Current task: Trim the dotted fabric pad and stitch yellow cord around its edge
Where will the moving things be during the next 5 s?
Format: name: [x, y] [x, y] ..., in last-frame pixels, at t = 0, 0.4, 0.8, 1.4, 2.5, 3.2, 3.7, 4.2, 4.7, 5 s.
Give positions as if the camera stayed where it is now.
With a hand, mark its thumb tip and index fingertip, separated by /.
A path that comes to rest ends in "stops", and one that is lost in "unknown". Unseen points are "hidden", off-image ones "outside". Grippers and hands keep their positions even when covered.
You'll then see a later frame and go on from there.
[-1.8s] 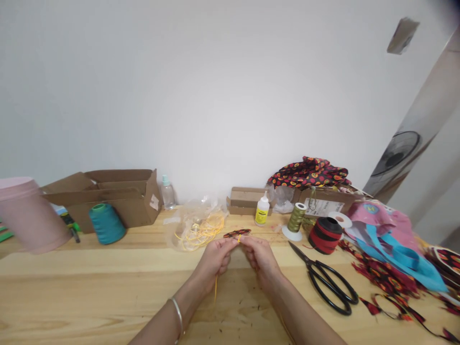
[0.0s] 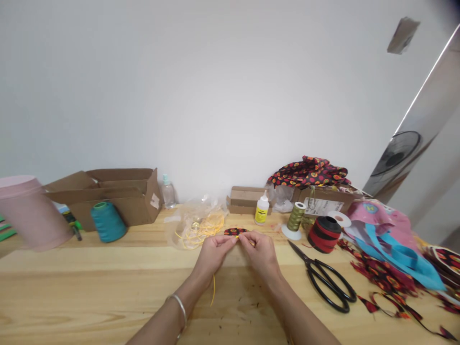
left hand: [239, 238]/[241, 240] [239, 240]/[242, 240] [237, 241]/[239, 240] [239, 247]/[244, 249] [239, 246]/[242, 253] [240, 247]/[246, 251] [239, 245]/[244, 249] [241, 247]/[247, 249] [240, 245]/[246, 251] [238, 241]/[245, 243]
right hand: [242, 235]/[236, 238] [243, 234]/[238, 237] [240, 239]/[236, 241] [239, 239]/[237, 244] [238, 241]/[237, 247] [239, 241]/[238, 248] [238, 244]/[237, 245] [241, 240]/[239, 243] [240, 238]/[238, 242] [241, 235]/[238, 239]

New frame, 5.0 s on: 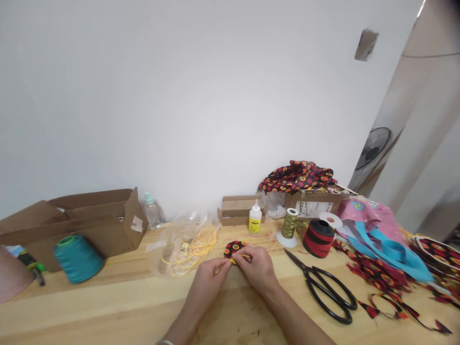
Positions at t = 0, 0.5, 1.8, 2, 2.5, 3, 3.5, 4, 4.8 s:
dotted fabric pad: [234, 249] [234, 250] [233, 255] [233, 256] [233, 257] [234, 254] [222, 257] [223, 253] [228, 254]
left hand: [232, 261]/[240, 261] [233, 261]/[240, 257] [231, 262]/[238, 260] [232, 262]/[239, 262] [228, 260]/[233, 260] [227, 265]/[234, 269] [228, 265]/[234, 268] [229, 262]/[233, 271] [228, 260]/[229, 270]
right hand: [236, 253]/[233, 257] [234, 254]/[231, 258] [235, 253]/[233, 257] [236, 252]/[235, 257] [241, 257]/[233, 258] [227, 267]/[221, 260] [229, 266]/[227, 268] [230, 263]/[228, 267] [232, 262]/[228, 264]

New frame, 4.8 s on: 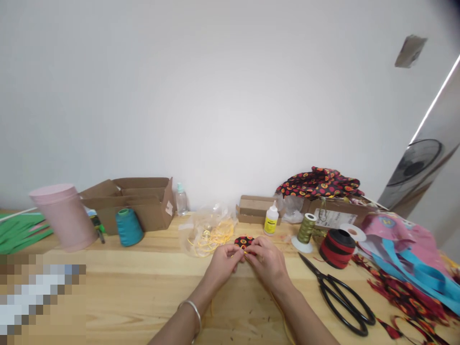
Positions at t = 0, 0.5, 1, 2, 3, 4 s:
left hand: [244, 249]/[244, 259] [245, 251]/[246, 258] [246, 251]/[246, 253] [247, 253]/[244, 243] [246, 258]/[244, 244] [245, 253]/[242, 239]

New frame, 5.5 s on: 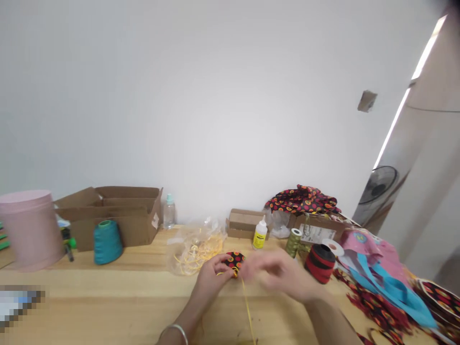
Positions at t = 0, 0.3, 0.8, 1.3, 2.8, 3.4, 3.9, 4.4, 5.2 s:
dotted fabric pad: [234, 263] [237, 260] [241, 260] [241, 260] [241, 262] [241, 265] [242, 262] [241, 259] [244, 262]
yellow cord: [243, 285] [240, 271] [242, 270] [241, 270] [242, 272] [241, 272] [241, 266] [241, 267] [245, 268]
left hand: [235, 271]/[232, 257] [238, 270]/[235, 258] [240, 270]/[237, 260] [244, 271]/[241, 266] [245, 276]/[240, 280] [246, 276]/[240, 279] [243, 269]/[237, 269] [242, 270]/[238, 272] [246, 272]/[243, 273]

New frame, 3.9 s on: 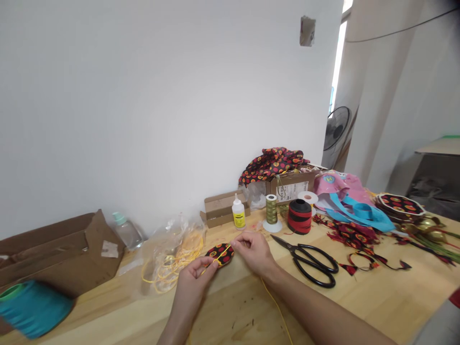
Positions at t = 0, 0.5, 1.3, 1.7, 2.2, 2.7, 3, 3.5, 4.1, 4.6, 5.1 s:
right hand: [232, 242]/[231, 246] [220, 265]/[218, 257] [225, 258]/[218, 261] [223, 258]/[218, 259] [224, 256]/[219, 259] stops

